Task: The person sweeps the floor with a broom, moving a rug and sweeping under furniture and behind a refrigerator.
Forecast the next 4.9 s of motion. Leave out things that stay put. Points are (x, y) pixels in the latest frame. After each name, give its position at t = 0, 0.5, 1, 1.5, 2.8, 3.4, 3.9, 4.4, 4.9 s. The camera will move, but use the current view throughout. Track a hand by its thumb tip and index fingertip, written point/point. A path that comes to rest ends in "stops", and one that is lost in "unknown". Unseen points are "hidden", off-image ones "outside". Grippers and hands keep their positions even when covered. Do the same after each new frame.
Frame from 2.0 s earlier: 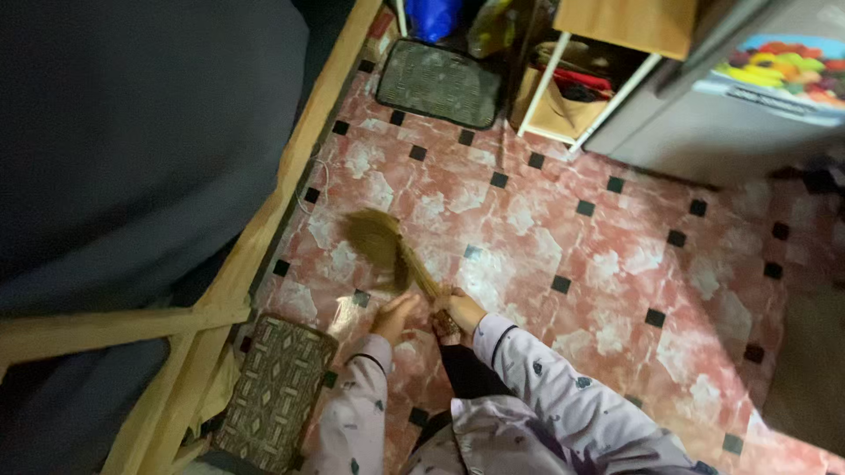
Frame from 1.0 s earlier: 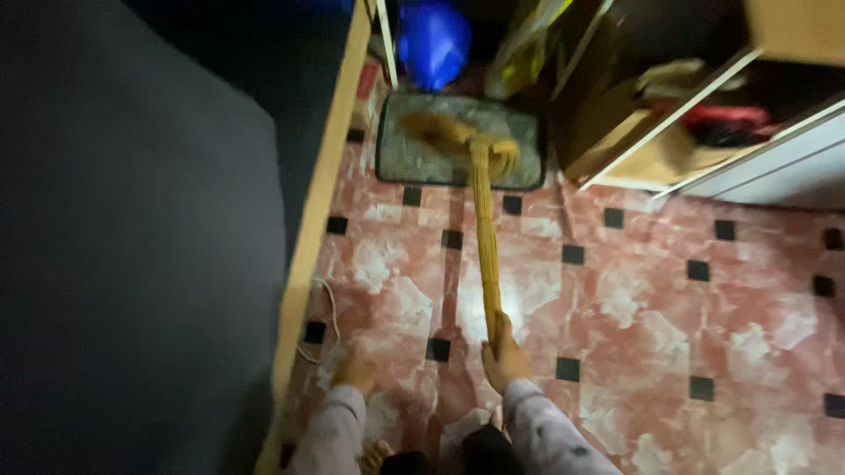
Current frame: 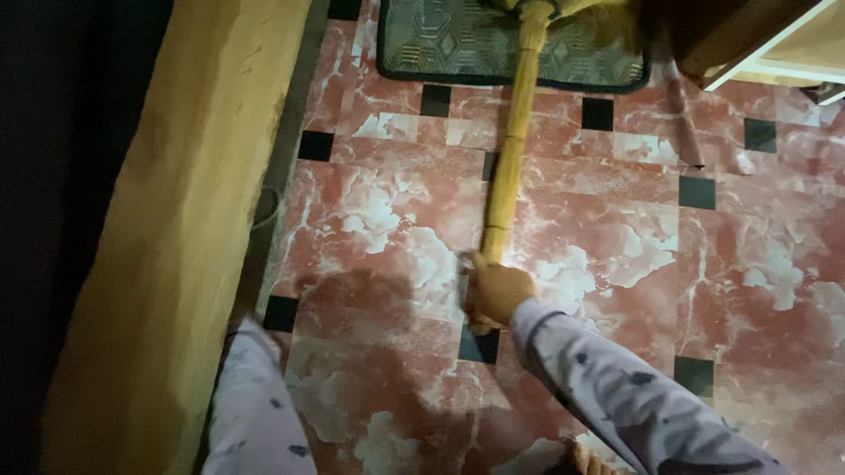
straw broom: (523, 92) (526, 101) (463, 112) (383, 317) (698, 241) outside outside outside outside
thin white cord: (261, 264) (271, 258) (228, 338) (204, 393) (204, 393) (204, 393) hidden hidden hidden
left hand: (286, 281)/(255, 273) (281, 290)/(266, 289) (282, 315)/(230, 299) (312, 412)/(272, 377) (458, 427)/(419, 381) (513, 437)/(466, 389) (608, 389)/(577, 329) outside/(835, 321) outside
right hand: (476, 287)/(476, 256) (486, 243)/(523, 199) (459, 235)/(476, 230) (546, 390)/(556, 364) (806, 400)/(816, 369) outside outside outside outside

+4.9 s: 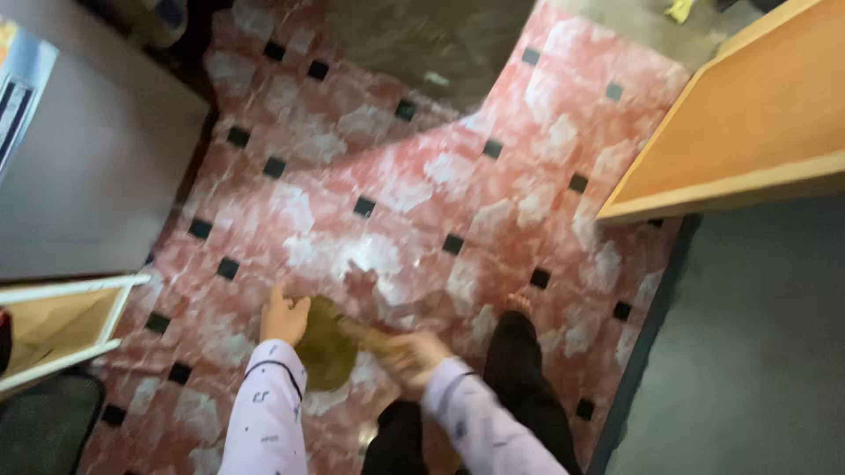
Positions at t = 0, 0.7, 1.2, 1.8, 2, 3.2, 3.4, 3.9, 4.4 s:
straw broom: (354, 339) (679, 29) (537, 240) outside (735, 31) (237, 236) (193, 180) (211, 68) (196, 43)
left hand: (307, 302)/(283, 283) (454, 213)/(434, 198) (442, 228)/(421, 217) (431, 247)/(411, 235) (423, 240)/(402, 228) (269, 253)/(232, 218) (237, 235)/(217, 212) (135, 140)/(135, 124) (64, 55)/(48, 34)
right hand: (392, 342)/(377, 346) (661, 103)/(657, 102) (605, 262)/(595, 256) (712, 70)/(729, 60) (656, 129)/(680, 129) (220, 202)/(233, 209) (212, 137)/(221, 135) outside/(233, 11) outside

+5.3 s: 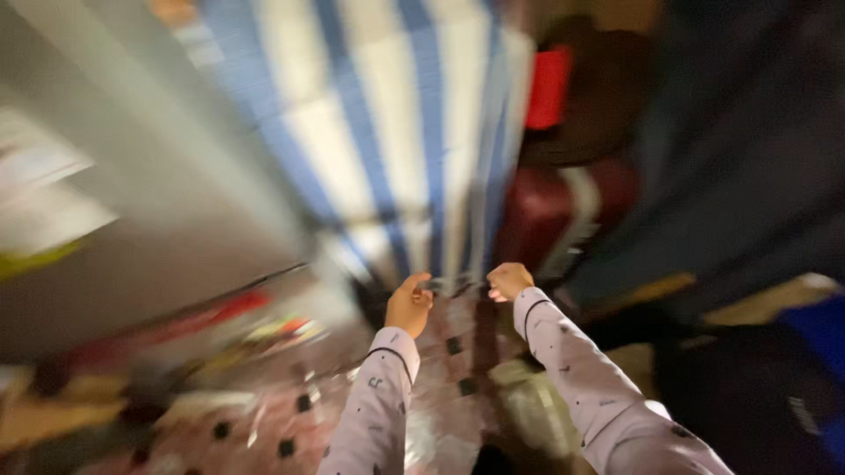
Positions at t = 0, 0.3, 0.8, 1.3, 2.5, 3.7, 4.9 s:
small clear spray bottle with pink cap: hidden hidden hidden hidden (38, 100) outside outside
left hand: (422, 297)/(426, 280) (358, 323)/(367, 334) outside outside outside outside outside
right hand: (488, 272)/(486, 278) (379, 305)/(406, 306) (154, 419)/(213, 452) outside/(49, 431) (55, 133)/(70, 114) outside outside

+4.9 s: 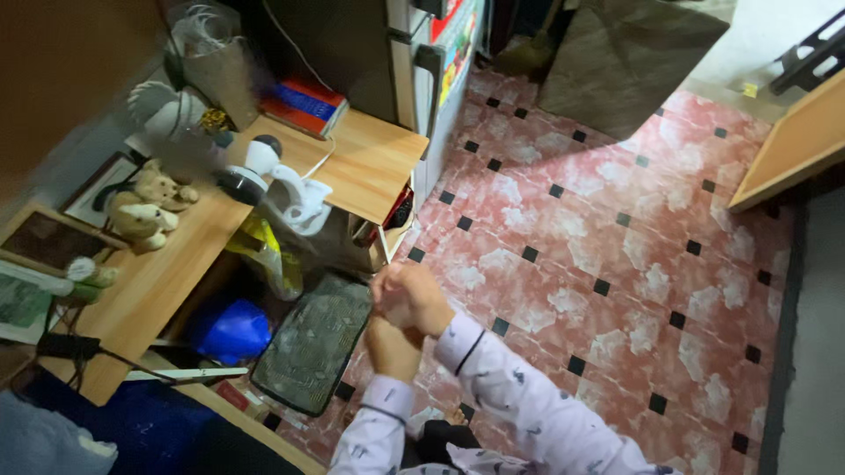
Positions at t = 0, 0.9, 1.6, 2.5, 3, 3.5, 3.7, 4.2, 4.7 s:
small clear spray bottle with pink cap: (395, 303) (681, 324) outside hidden hidden outside outside outside (833, 113)
left hand: (398, 302)/(397, 284) (703, 352)/(692, 318) outside outside outside outside outside outside (837, 88)/(842, 103)
right hand: (391, 268)/(384, 295) (764, 303)/(705, 302) outside unknown

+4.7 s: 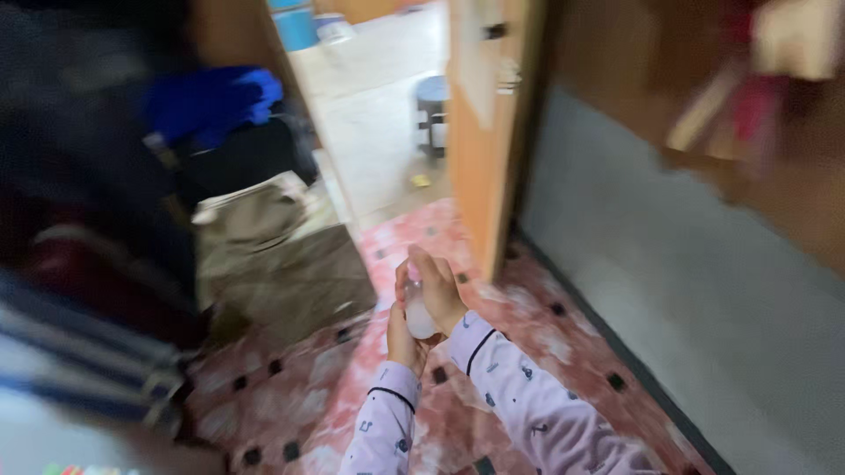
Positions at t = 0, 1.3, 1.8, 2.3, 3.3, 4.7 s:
small clear spray bottle with pink cap: (419, 303) (418, 73) (564, 171) (604, 374) outside hidden
left hand: (398, 297)/(415, 291) (151, 104)/(182, 128) (255, 77)/(272, 108) (426, 176)/(425, 205) outside outside
right hand: (413, 246)/(401, 282) (414, 4)/(401, 48) (603, 105)/(576, 140) (681, 338)/(628, 350) outside unknown

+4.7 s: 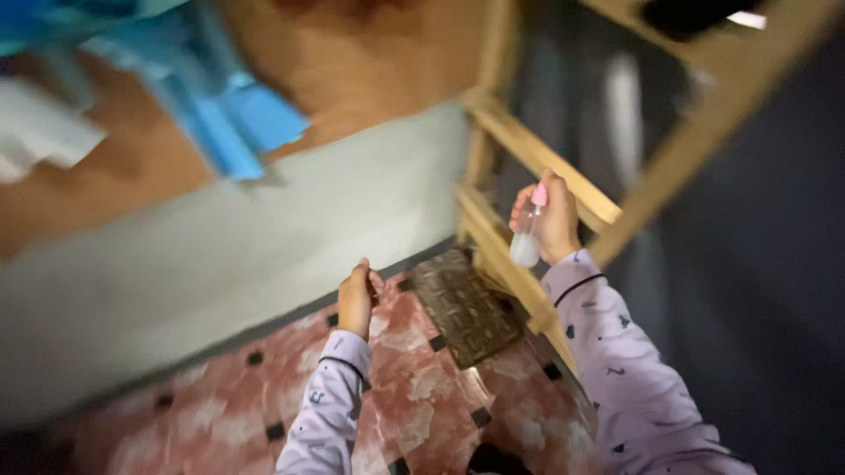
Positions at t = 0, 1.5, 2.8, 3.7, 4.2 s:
small clear spray bottle with pink cap: (529, 230) outside hidden hidden hidden
left hand: (362, 259)/(378, 282) outside outside outside unknown
right hand: (553, 167)/(528, 199) outside outside outside unknown

